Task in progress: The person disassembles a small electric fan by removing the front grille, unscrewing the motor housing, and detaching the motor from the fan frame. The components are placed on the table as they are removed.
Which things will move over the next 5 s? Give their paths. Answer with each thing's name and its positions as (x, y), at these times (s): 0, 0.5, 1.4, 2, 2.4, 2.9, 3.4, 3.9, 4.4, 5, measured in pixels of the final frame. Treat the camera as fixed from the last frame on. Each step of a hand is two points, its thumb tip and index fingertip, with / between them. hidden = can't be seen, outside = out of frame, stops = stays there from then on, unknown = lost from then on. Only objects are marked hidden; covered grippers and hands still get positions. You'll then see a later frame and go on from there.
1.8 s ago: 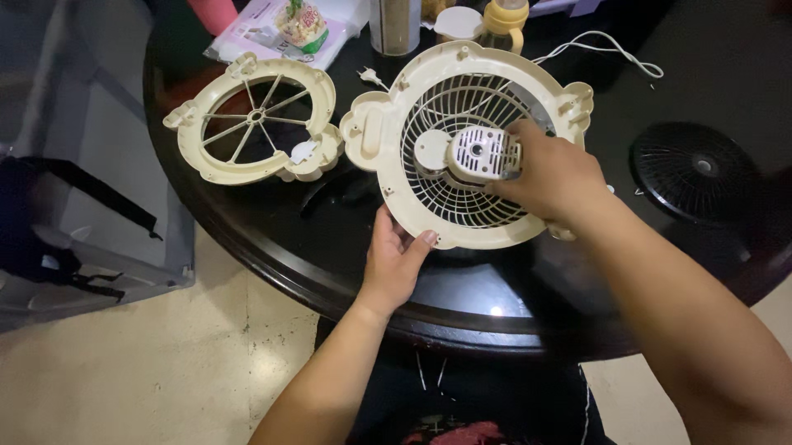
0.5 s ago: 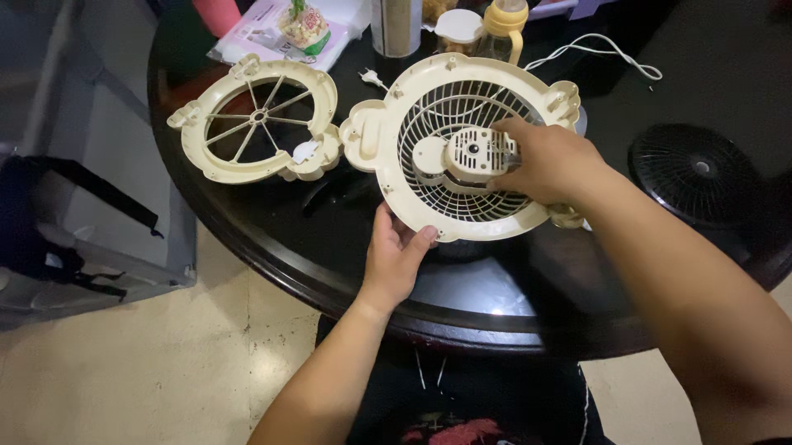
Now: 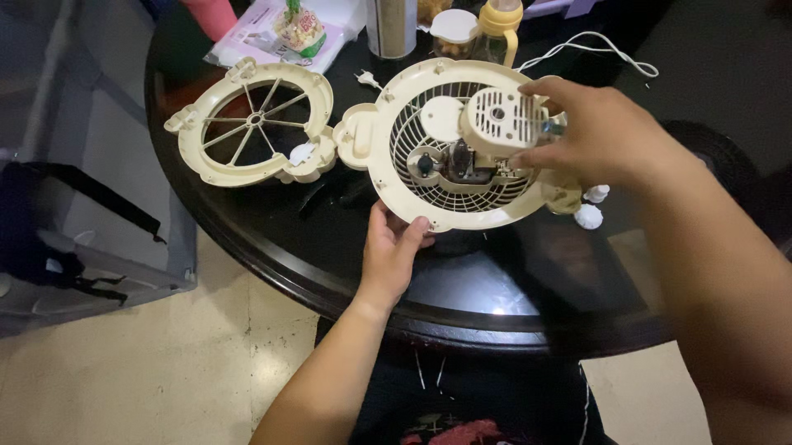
slotted cream motor cover: (500, 119) (511, 149) (503, 181) (503, 185) (516, 173) (520, 167) (503, 175) (484, 176) (497, 194) (490, 223)
stubby blue screwdriver: (552, 127) (555, 156) (560, 214) (557, 217) (570, 217) (590, 218) (647, 205) (564, 246) (619, 232) (586, 242)
long metal screw: hidden hidden hidden hidden hidden (529, 190) (579, 172) (542, 245) hidden hidden
left hand: (419, 221)/(401, 196) (466, 228)/(469, 204) (477, 211)/(476, 195) (471, 210)/(483, 201) (482, 198)/(495, 191) (494, 200)/(500, 192) (479, 199)/(486, 193) (457, 199)/(466, 194) (459, 218)/(472, 204) (483, 234)/(493, 208)
right hand: (515, 173)/(528, 90) (532, 207)/(541, 112) (508, 238)/(532, 165) (502, 240)/(536, 170) (506, 228)/(551, 152) (537, 201)/(544, 177) (605, 176)/(607, 168) (552, 247)/(557, 240) (582, 219)/(583, 200) (524, 240)/(526, 201)

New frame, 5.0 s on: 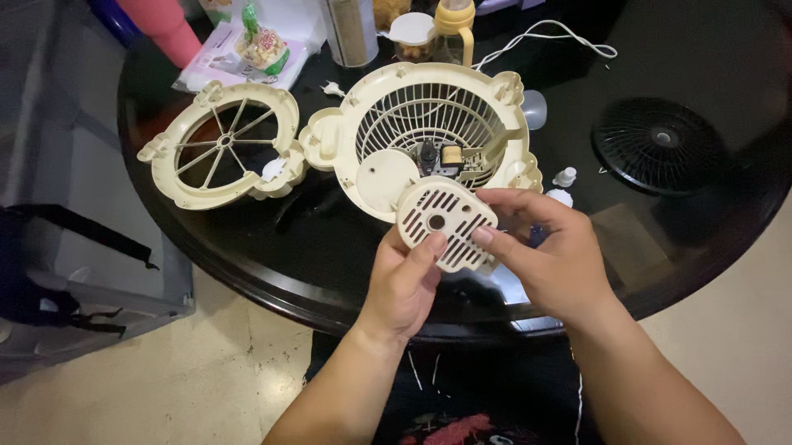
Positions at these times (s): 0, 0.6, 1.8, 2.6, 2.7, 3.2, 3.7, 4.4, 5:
slotted cream motor cover: (444, 224) (442, 226) (415, 198) (446, 196) (445, 179) (427, 131) (426, 147) (429, 154) (428, 155)
stubby blue screwdriver: (537, 234) (525, 234) (602, 229) (522, 165) (512, 157) (465, 119) (457, 140) hidden hidden
long metal screw: (467, 209) (464, 213) (555, 224) (529, 234) (526, 235) (513, 240) stops
left hand: (438, 235)/(448, 209) (445, 243)/(453, 219) (409, 203)/(406, 180) (431, 218)/(433, 192) (437, 203)/(442, 182) (384, 155)/(365, 96) (404, 171)/(399, 114) (413, 174)/(403, 145) (422, 180)/(415, 134)
right hand: (478, 237)/(478, 199) (476, 232)/(469, 204) (569, 215)/(573, 210) (468, 265)/(488, 168) (470, 230)/(485, 146) (451, 168)/(449, 102) (449, 179)/(450, 128) (442, 191)/(445, 137) (445, 186)/(454, 136)

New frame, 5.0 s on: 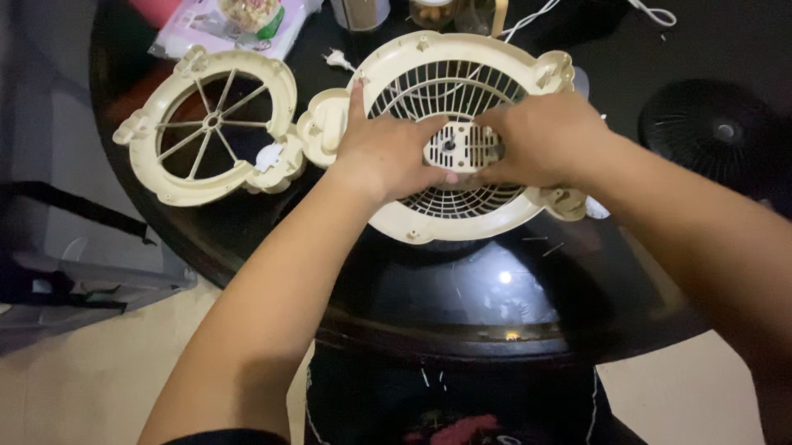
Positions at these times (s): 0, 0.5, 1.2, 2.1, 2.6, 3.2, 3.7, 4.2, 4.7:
left hand: (453, 180)/(445, 121) (457, 177)/(448, 122) (456, 179)/(447, 120) (453, 174)/(441, 119) (448, 174)/(433, 136) (451, 180)/(426, 136) (448, 180)/(427, 137) (450, 178)/(443, 119) (449, 196)/(446, 111)
right hand: (479, 186)/(491, 123) (490, 181)/(489, 121) (483, 189)/(489, 126) (469, 187)/(483, 131) (484, 181)/(486, 126) (459, 181)/(473, 129) (476, 188)/(475, 139) (483, 189)/(482, 140) (496, 146)/(486, 131)

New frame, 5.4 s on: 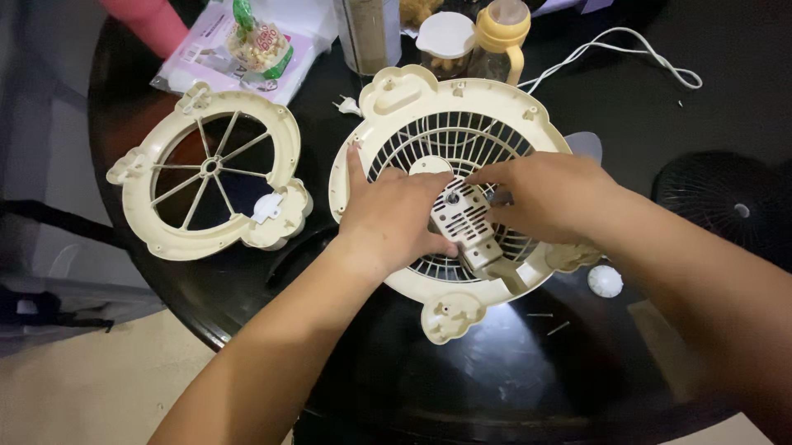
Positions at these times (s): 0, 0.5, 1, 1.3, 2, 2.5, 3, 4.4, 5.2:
cream fan frame with rear grille: (452, 189) (452, 189) (450, 187) (450, 188) (449, 189) (453, 188) (451, 184) (438, 144) (468, 156)
slotted cream motor cover: (460, 213) (460, 210) (459, 209) (458, 209) (455, 208) (457, 207) (452, 206) (439, 173) (454, 176)
left hand: (450, 261)/(450, 177) (458, 248)/(447, 170) (450, 256)/(451, 168) (452, 259)/(449, 170) (456, 251)/(446, 164) (457, 257)/(446, 167) (389, 230)/(359, 198) (388, 241)/(386, 193) (420, 246)/(390, 191)
right hand: (497, 220)/(476, 184) (486, 239)/(474, 180) (493, 242)/(474, 185) (490, 245)/(474, 186) (480, 248)/(469, 178) (482, 253)/(473, 182) (478, 248)/(481, 170) (456, 226)/(477, 142) (440, 223)/(470, 124)

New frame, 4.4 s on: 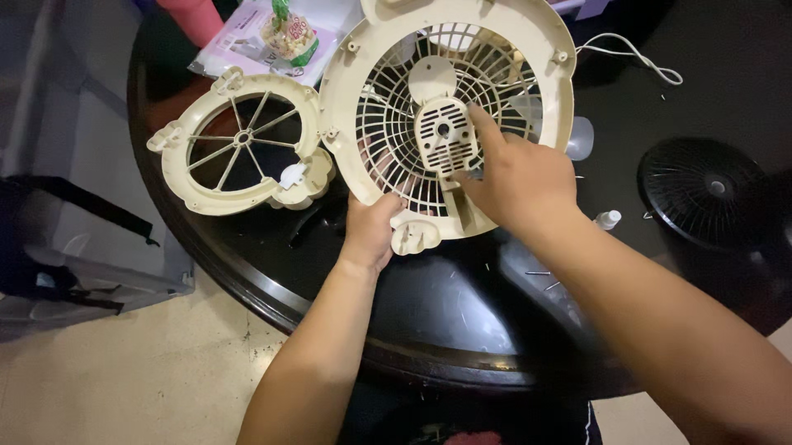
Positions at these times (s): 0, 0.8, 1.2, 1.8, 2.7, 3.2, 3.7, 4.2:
cream fan frame with rear grille: (445, 111) (471, 119) (483, 109) (474, 104) (443, 106) (467, 119) (458, 118) (455, 110)
slotted cream motor cover: (445, 136) (458, 135) (456, 128) (456, 122) (444, 126) (465, 138) (459, 132) (458, 129)
stubby blue screwdriver: hidden hidden hidden hidden hidden (607, 266) (584, 280) (609, 167)
long metal screw: (553, 284) (553, 284) (553, 284) (553, 284) (553, 284) (556, 279) (559, 273) (562, 155)
left hand: (399, 198)/(398, 158) (428, 201)/(403, 152) (424, 191)/(394, 117) (426, 191)/(392, 132) (410, 190)/(399, 150) (419, 204)/(403, 154) (420, 202)/(404, 152) (419, 197)/(403, 150)
right hand: (459, 183)/(478, 109) (445, 177)/(472, 90) (439, 166)/(479, 82) (441, 161)/(472, 74) (437, 171)/(472, 85) (581, 261)/(586, 259) (569, 284)/(568, 273) (569, 176)/(571, 163)

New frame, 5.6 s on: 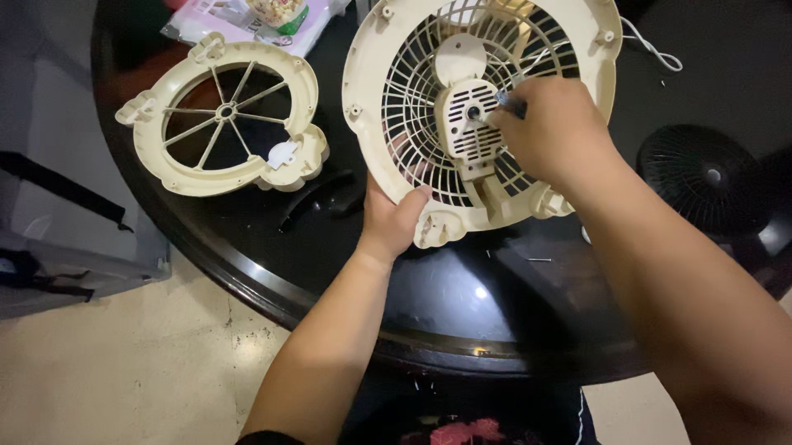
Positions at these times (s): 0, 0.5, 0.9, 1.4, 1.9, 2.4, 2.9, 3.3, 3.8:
cream fan frame with rear grille: (478, 101) (475, 101) (460, 99) (471, 104) (476, 102) (473, 105) (473, 109) (477, 112) (499, 106)
slotted cream motor cover: (471, 120) (469, 119) (463, 119) (468, 121) (471, 120) (473, 123) (475, 125) (478, 132) (492, 129)
stubby blue screwdriver: (511, 104) (511, 99) (560, 82) (513, 97) (520, 98) (572, 264) (592, 272) (541, 195) (542, 200)
long metal screw: (540, 260) (540, 260) (540, 260) (540, 260) (540, 260) (540, 260) (559, 257) hidden hidden
long metal screw: (490, 119) (512, 105) (533, 92) (492, 119) (493, 118) hidden hidden hidden hidden
left hand: (424, 191)/(404, 139) (425, 191)/(404, 138) (420, 187)/(404, 139) (423, 191)/(403, 139) (423, 191)/(407, 141) (427, 190)/(408, 141) (428, 194)/(412, 143) (427, 190)/(416, 144) (486, 240)/(480, 184)
right hand: (494, 119)/(508, 110) (492, 119)/(520, 102) (541, 93)/(551, 92) (498, 117)/(509, 103) (495, 123)/(511, 111) (548, 275)/(553, 257) (568, 269)/(577, 258) (529, 200)/(540, 182) (526, 199)/(541, 177)

